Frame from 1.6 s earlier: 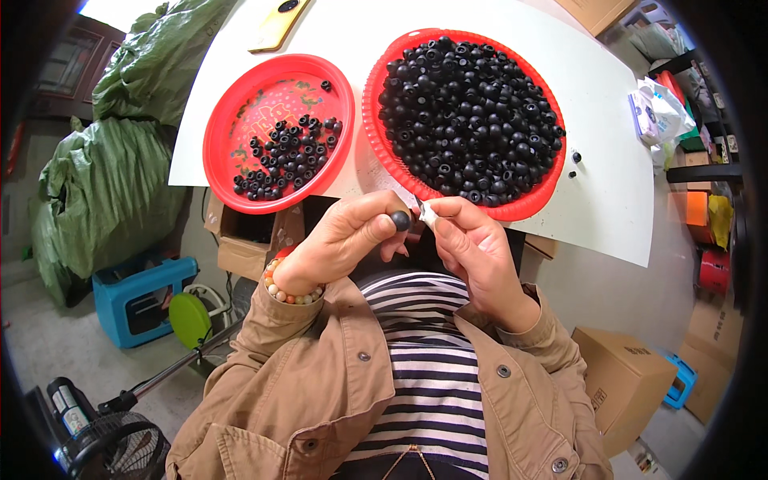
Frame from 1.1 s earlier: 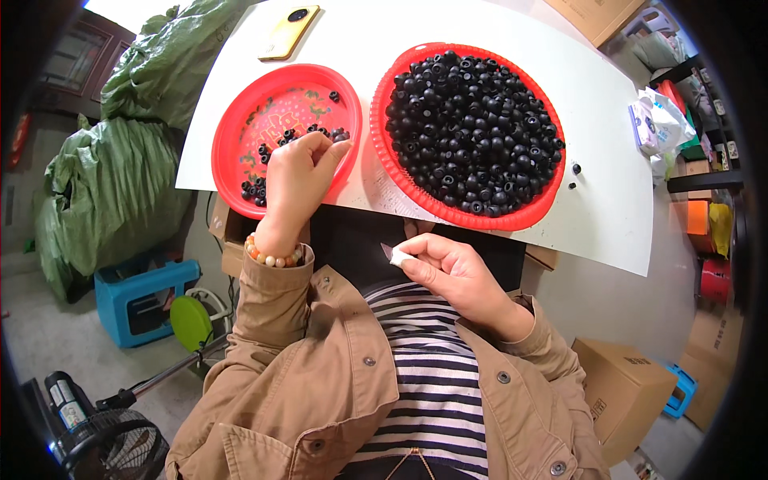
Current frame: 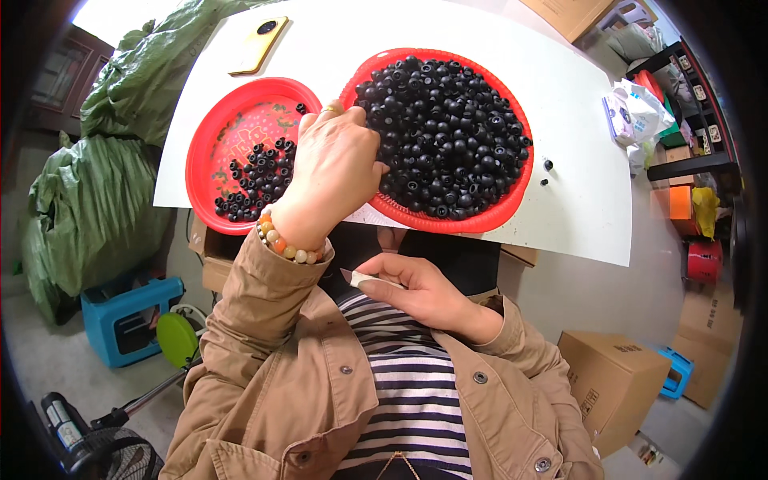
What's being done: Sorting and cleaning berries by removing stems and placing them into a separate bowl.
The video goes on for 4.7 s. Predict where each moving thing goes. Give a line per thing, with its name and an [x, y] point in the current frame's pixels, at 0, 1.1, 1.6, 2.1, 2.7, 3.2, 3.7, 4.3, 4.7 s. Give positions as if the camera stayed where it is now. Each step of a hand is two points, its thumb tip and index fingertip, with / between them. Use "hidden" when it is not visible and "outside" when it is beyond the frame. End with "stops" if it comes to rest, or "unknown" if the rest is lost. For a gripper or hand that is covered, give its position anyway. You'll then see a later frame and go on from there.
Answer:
small knife with white wrapped handle: [364, 280] [370, 268] [393, 255] [393, 258] [393, 257] [391, 239] [401, 232] [401, 223] [386, 256]
black berry: hidden [348, 202] [363, 222] [371, 230] [373, 232] [371, 230] [378, 241] [378, 247] [363, 225]
left hand: [374, 161]/[367, 148] [341, 198]/[350, 193] [342, 216]/[361, 211] [355, 227]/[367, 222] [360, 228]/[369, 223] [355, 223]/[367, 224] [359, 224]/[379, 236] [360, 232]/[376, 240] [346, 219]/[357, 220]
right hand: [366, 285]/[355, 281] [373, 276]/[365, 266] [395, 269]/[390, 237] [394, 270]/[389, 238] [394, 270]/[384, 238] [402, 253]/[390, 230] [399, 247]/[393, 219] [408, 239]/[389, 218] [389, 266]/[381, 221]

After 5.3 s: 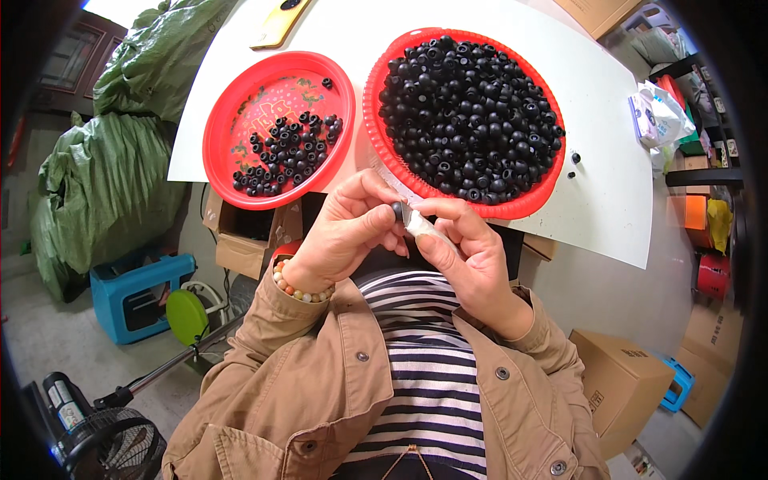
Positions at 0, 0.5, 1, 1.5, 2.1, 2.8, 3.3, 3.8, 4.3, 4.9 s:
small knife with white wrapped handle: [420, 226] [407, 227] [395, 243] [390, 260] [388, 264] [416, 246] [442, 235] [437, 233] [420, 242] [420, 241]
black berry: hidden hidden hidden hidden hidden [350, 172] [414, 238] [398, 222] stops
left hand: [381, 203]/[391, 199] [296, 158]/[294, 152] [261, 156]/[256, 152] [423, 163]/[422, 151] [431, 169]/[429, 152] [338, 167]/[344, 166] [403, 238]/[401, 233] [389, 220]/[394, 210] [387, 218]/[397, 207] [390, 225]/[395, 215]
right hand: [425, 240]/[417, 212] [414, 244]/[404, 226] [401, 253]/[389, 240] [391, 270]/[383, 256] [389, 274]/[380, 261] [399, 266]/[400, 234] [419, 249]/[424, 239] [436, 249]/[422, 228] [420, 257]/[413, 223] [420, 252]/[410, 226]

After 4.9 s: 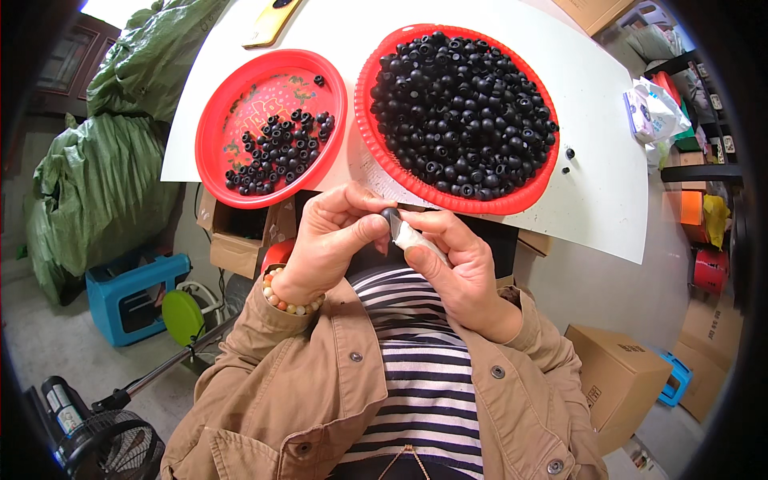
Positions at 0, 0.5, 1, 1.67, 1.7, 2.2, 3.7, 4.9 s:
small knife with white wrapped handle: [413, 238] [417, 225] [411, 235] [429, 213] [428, 213] [426, 208] [387, 264] [391, 261]
left hand: [383, 222]/[387, 212] [372, 206]/[389, 208] [369, 207]/[385, 207] [372, 199]/[393, 211] [376, 199]/[396, 213] [374, 191]/[395, 215] [425, 167]/[420, 157] [377, 201]/[374, 183]
right hand: [413, 248]/[403, 222] [427, 243]/[412, 217] [411, 250]/[402, 224] [410, 235]/[411, 204] [407, 235]/[408, 206] [412, 221]/[403, 210] [378, 280]/[378, 263] [380, 278]/[382, 263]

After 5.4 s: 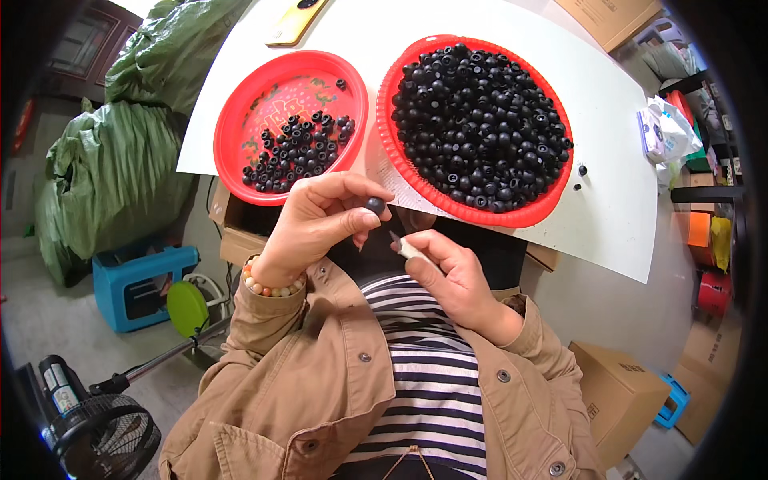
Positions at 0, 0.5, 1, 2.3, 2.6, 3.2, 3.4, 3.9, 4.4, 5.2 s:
small knife with white wrapped handle: [410, 251] [422, 248] [420, 251] [442, 238] [443, 236] [444, 231] [437, 237] [419, 246] [412, 252] [425, 232]
black berry: [376, 206] [391, 225] [397, 230] [406, 235] [412, 267] [406, 246] [365, 187] [247, 151] hidden hidden
left hand: [374, 214]/[384, 199] [391, 228]/[401, 206] [394, 238]/[397, 222] [392, 228]/[406, 230] [403, 251]/[411, 259] [395, 227]/[409, 240] [352, 177]/[368, 179] [244, 154]/[239, 153] [237, 149]/[234, 148] [374, 246]/[367, 215]
right hand: [405, 265]/[402, 250] [419, 262]/[416, 230] [415, 264]/[410, 231] [426, 251]/[425, 221] [426, 250]/[420, 240] [426, 246]/[420, 230] [419, 248]/[415, 236] [402, 260]/[401, 250] [396, 266]/[394, 255] [420, 247]/[417, 222]

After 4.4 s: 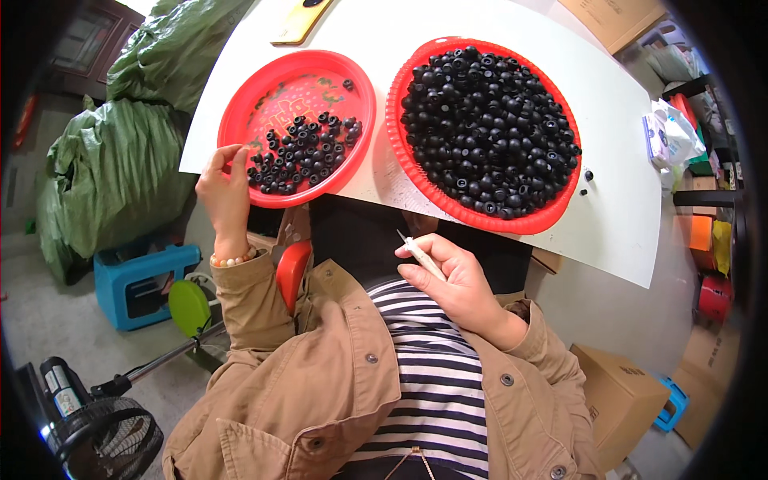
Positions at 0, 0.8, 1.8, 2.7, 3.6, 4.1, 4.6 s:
small knife with white wrapped handle: [421, 257] [432, 235] [432, 229] hidden [430, 238] [429, 238] hidden
red plastic basin with printed pattern: [296, 127] [296, 127] [296, 127] [296, 127] [295, 127] [298, 128] [326, 117]
left hand: [243, 148]/[240, 147] [380, 249]/[374, 217] [377, 206]/[362, 190] [376, 208]/[365, 190] [308, 187]/[341, 195] [306, 186]/[322, 199] [324, 183]/[347, 203]
right hand: [405, 271]/[402, 259] [427, 250]/[423, 225] [423, 239]/[419, 221] [418, 240]/[413, 231] [423, 245]/[418, 226] stops

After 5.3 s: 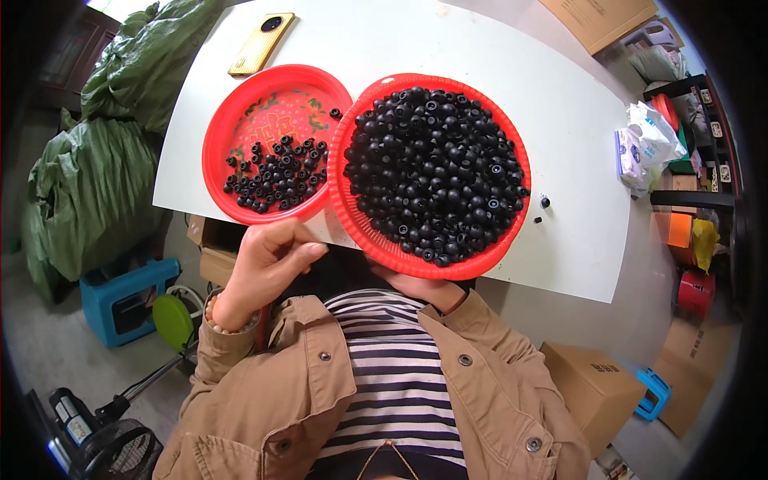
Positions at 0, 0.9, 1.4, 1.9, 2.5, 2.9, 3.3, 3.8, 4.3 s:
small knife with white wrapped handle: hidden hidden [380, 284] [354, 264] [352, 268] [343, 273] [337, 277] [333, 275] [329, 279]
black berry: hidden [406, 236] [304, 255] [323, 269] [328, 259] [318, 257] stops
left hand: [325, 246]/[315, 248] [408, 250]/[401, 230] [308, 272]/[306, 248] [317, 281]/[332, 262] [326, 268]/[342, 243] [309, 265]/[322, 245] [310, 263]/[321, 245] [313, 263]/[318, 250] [307, 259]/[315, 247]
right hand: [375, 261]/[370, 233] [373, 266]/[368, 240] [367, 293]/[358, 282] [335, 278]/[329, 269] [332, 277]/[327, 269] [343, 291]/[336, 255] [340, 295]/[332, 259] [337, 290]/[324, 257] [335, 294]/[321, 260]

